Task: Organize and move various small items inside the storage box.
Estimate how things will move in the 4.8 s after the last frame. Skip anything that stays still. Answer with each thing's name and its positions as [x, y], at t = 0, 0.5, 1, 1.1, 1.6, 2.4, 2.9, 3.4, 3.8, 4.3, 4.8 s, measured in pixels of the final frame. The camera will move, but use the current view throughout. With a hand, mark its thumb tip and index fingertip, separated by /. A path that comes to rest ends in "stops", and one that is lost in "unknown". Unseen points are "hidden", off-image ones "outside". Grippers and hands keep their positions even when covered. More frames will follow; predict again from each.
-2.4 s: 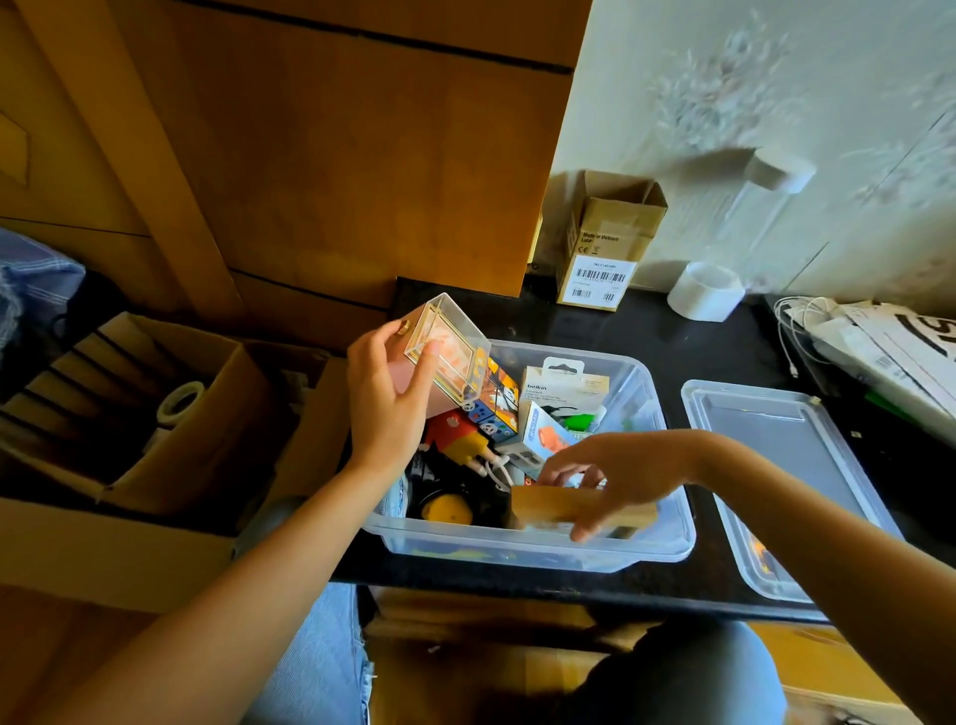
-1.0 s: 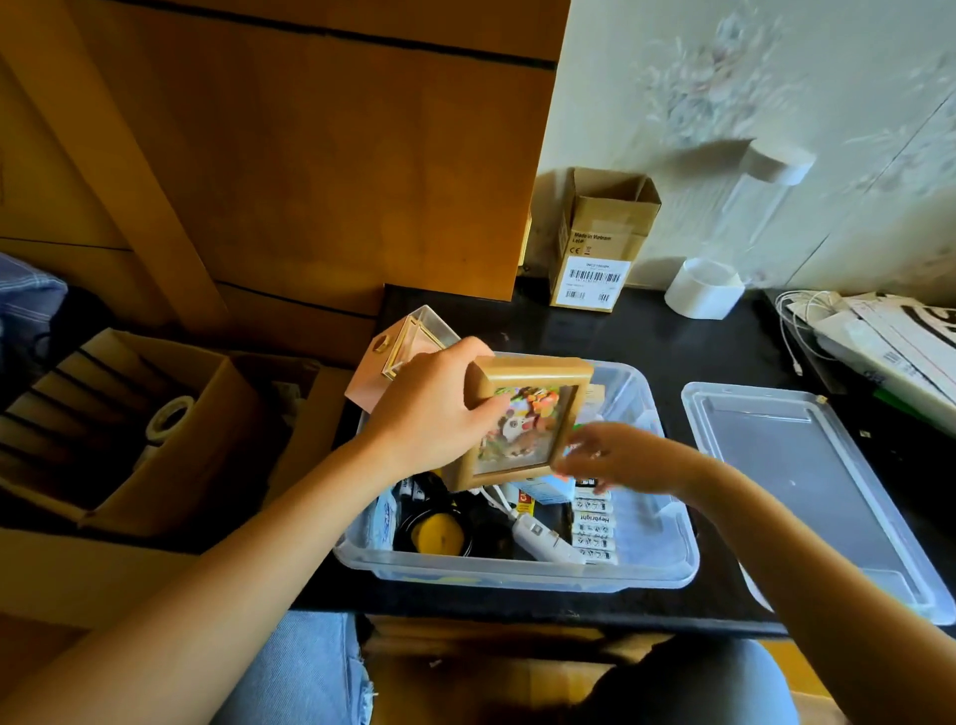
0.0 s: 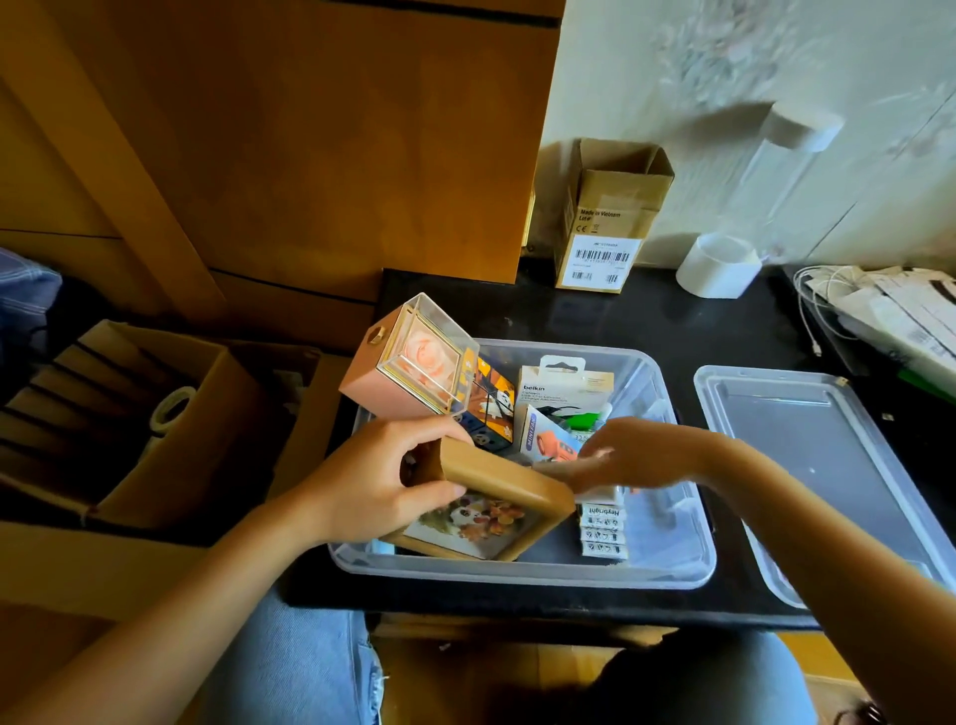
wooden picture frame: [481, 502] [481, 505] [473, 506] [474, 508] [471, 483] [476, 471] [471, 470] [474, 470] [475, 481] [468, 473] [448, 476]
small white bottle: [553, 486] [553, 453] [537, 460] [531, 464] [543, 489] stops
yellow utility knife: hidden hidden [568, 538] [568, 538] [568, 538] hidden hidden [471, 565] [470, 564] [501, 549] [603, 440]
left hand: [468, 488]/[480, 463] [459, 491]/[475, 464] [441, 486]/[460, 460] [443, 492]/[462, 465] [432, 474]/[443, 442] [440, 464]/[448, 434] [433, 464]/[441, 437] [444, 460]/[451, 433] [451, 472]/[456, 441] [444, 458]/[441, 428] [414, 462]/[414, 430]
right hand: [558, 472]/[563, 472] [538, 449]/[569, 471] [540, 471]/[520, 459] [537, 475]/[516, 465] [515, 503]/[542, 486] [538, 548]/[493, 542] [542, 555]/[507, 561] [531, 565]/[495, 560] [503, 568]/[500, 562] [533, 542]/[536, 540] [658, 426]/[662, 446]

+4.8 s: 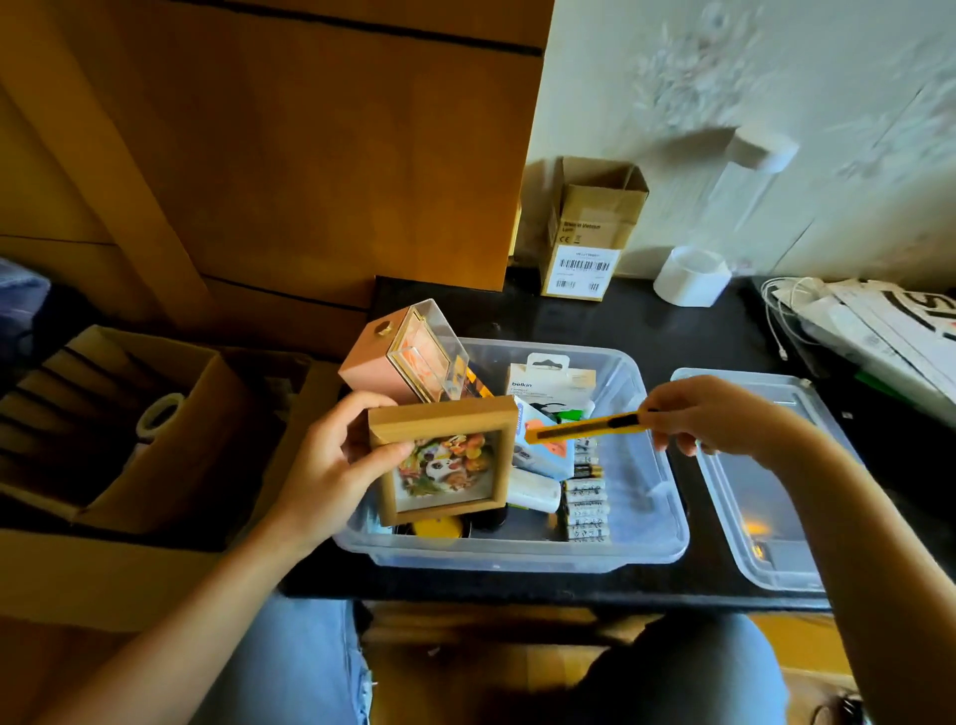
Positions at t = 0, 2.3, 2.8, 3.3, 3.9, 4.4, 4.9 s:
wooden picture frame: [444, 459] [529, 514] [543, 523] [554, 526] [561, 513] [526, 526] [528, 528]
yellow utility knife: [586, 428] [556, 418] stops
round yellow and black object: [438, 528] hidden hidden hidden [444, 508] [441, 506] hidden
left hand: [413, 445]/[412, 417] [428, 521]/[424, 524] unknown
right hand: [636, 417]/[640, 434] [536, 519]/[508, 493] [534, 523]/[501, 499] [543, 530]/[516, 504] [582, 529]/[552, 489] [533, 489]/[509, 493] [589, 494]/[571, 508]

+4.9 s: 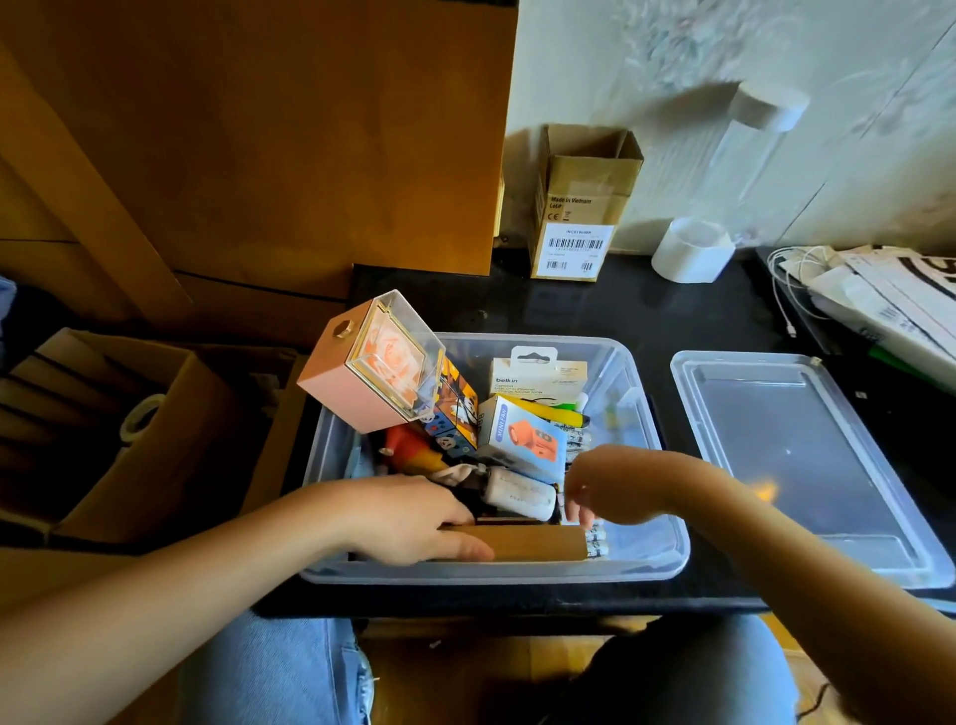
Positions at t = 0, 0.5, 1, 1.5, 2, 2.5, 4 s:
blue and white Q88 box: [523, 438] [523, 438] [523, 438] [523, 438] [523, 438] [534, 449] [401, 500]
left hand: [498, 554]/[444, 554] [500, 547]/[465, 554] [501, 551]/[455, 555] [493, 555]/[451, 558] [483, 555]/[468, 552] [523, 443]/[534, 400] [408, 460]/[357, 483]
right hand: [581, 498]/[563, 512] [593, 531]/[577, 537] [579, 453]/[564, 444] [599, 533]/[580, 531] [580, 513]/[555, 499] [570, 511]/[565, 499] [551, 460]/[548, 475]

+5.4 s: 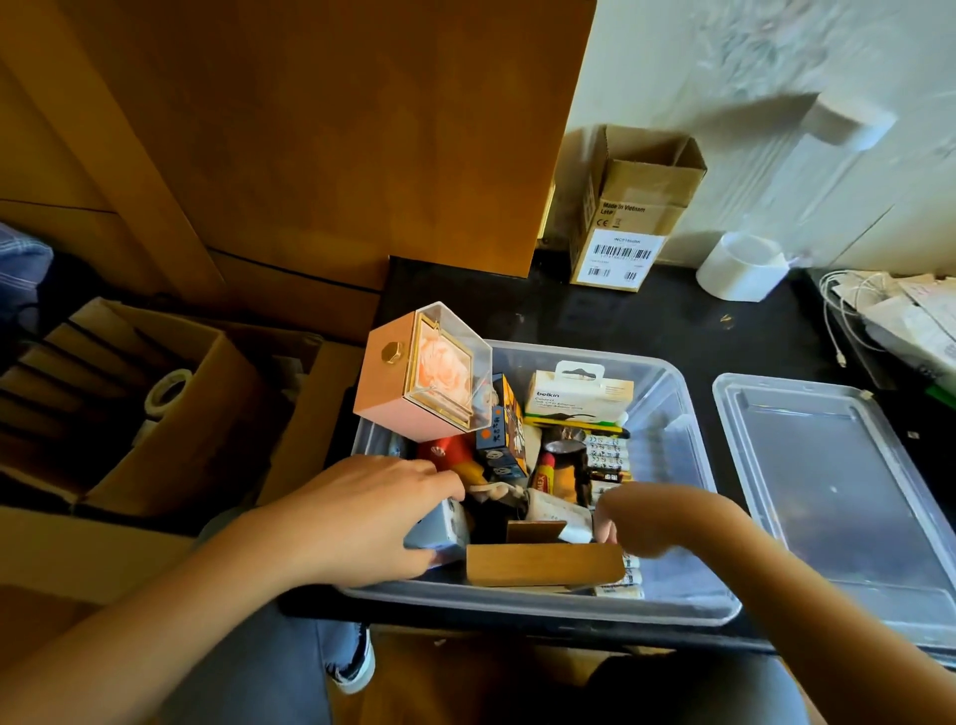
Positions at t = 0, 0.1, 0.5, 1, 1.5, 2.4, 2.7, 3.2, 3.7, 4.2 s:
pink rose box with clear lid: [424, 374] [424, 374] [424, 374] [424, 374] [424, 374] [424, 374] [424, 374] [424, 374] [424, 374] [445, 389]
small white bottle: [560, 514] [560, 514] [560, 514] [575, 498] [576, 422] [508, 469] [504, 473] [512, 517] [506, 536] [506, 541]
yellow lip balm tube with red cap: [544, 474] [544, 474] [544, 474] [544, 474] [544, 474] [548, 506] [549, 511] [559, 506] stops
left hand: [463, 547]/[484, 487] [459, 546]/[483, 489] [560, 477]/[566, 486] [559, 502]/[542, 487] [574, 448]/[585, 396] [518, 475]/[532, 439] [509, 478]/[526, 446] [520, 522]/[527, 476] [512, 501]/[510, 499] [426, 393]/[402, 344]
right hand: [618, 535]/[597, 529] [618, 531]/[596, 520] [619, 524]/[597, 515] [618, 520]/[598, 511] [623, 518]/[600, 514] [538, 465]/[541, 478] [516, 477]/[536, 487] [562, 451]/[560, 463] [542, 387]/[530, 415] [471, 351]/[466, 348]

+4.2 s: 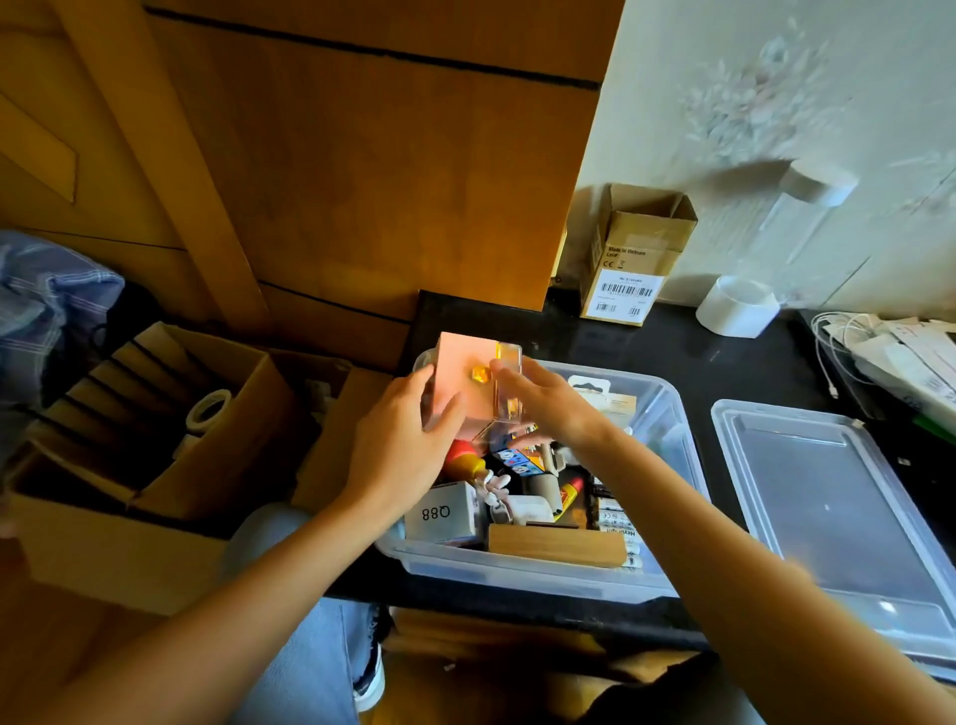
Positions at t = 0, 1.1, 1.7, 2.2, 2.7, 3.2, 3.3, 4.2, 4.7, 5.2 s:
pink rose box with clear lid: [475, 384] [589, 468] [584, 455] stops
cartoon figurine in red shirt and yellow shorts: [463, 459] hidden [453, 452] [470, 446] [472, 456] [480, 451] [485, 453] [498, 443] stops
blue and orange cartoon box: [517, 459] [516, 428] [562, 486] stops
left hand: [459, 389]/[439, 352] [501, 425]/[519, 424] [415, 411]/[426, 391] stops
right hand: [496, 358]/[490, 359] [604, 421]/[613, 381] [423, 425]/[433, 396] [476, 412]/[471, 439] [446, 454]/[445, 443] [450, 423]/[453, 403] [456, 436]/[455, 412] [471, 454]/[443, 433] [445, 466]/[457, 468] [456, 470]/[432, 444]

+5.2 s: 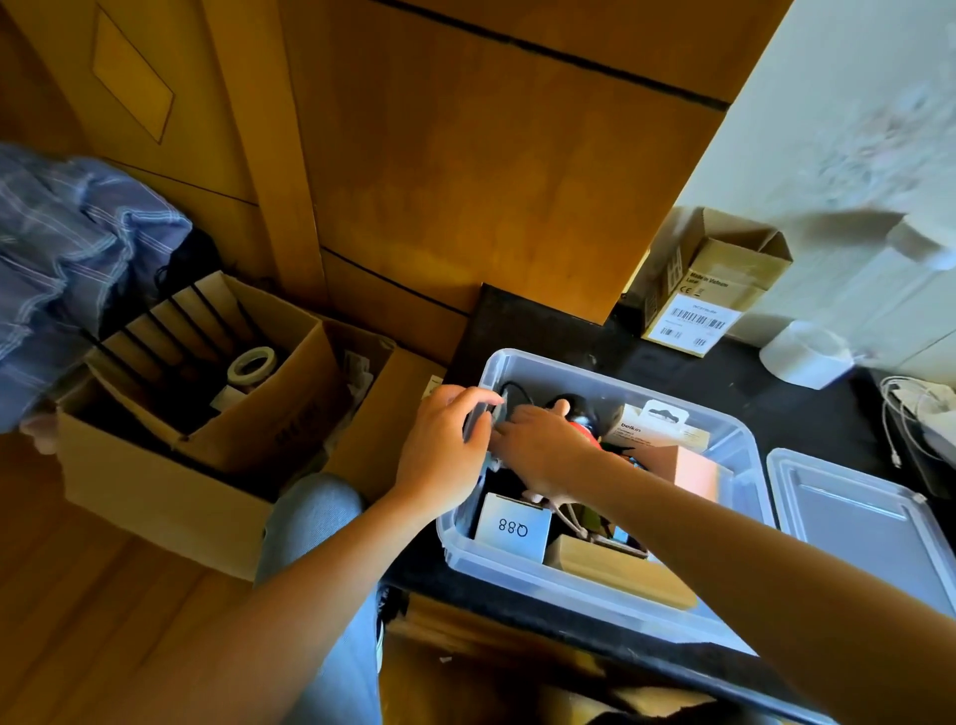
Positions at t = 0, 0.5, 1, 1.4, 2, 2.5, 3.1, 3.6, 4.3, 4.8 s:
pink rose box with clear lid: [684, 475] [684, 475] [707, 513] [723, 479] [613, 444] [611, 443] [613, 444] [618, 437] [617, 438] [622, 428]
pack of white batteries: hidden [677, 425] [793, 506] [835, 513] [673, 508] stops
left hand: [484, 408]/[502, 398] [499, 408]/[523, 378] [702, 556]/[720, 473] [730, 516]/[704, 400] [595, 472]/[575, 369] [593, 478]/[576, 369] [594, 478]/[578, 373] [603, 487]/[585, 374] [603, 487]/[585, 376] [608, 470]/[579, 370]
right hand: [511, 475]/[490, 444] [664, 419]/[663, 432] [758, 490]/[751, 499] [800, 494]/[793, 504] [679, 508]/[678, 507] [678, 498]/[666, 483] [668, 506]/[666, 497] [639, 504]/[644, 501] [676, 569]/[666, 537] [664, 472]/[663, 480]

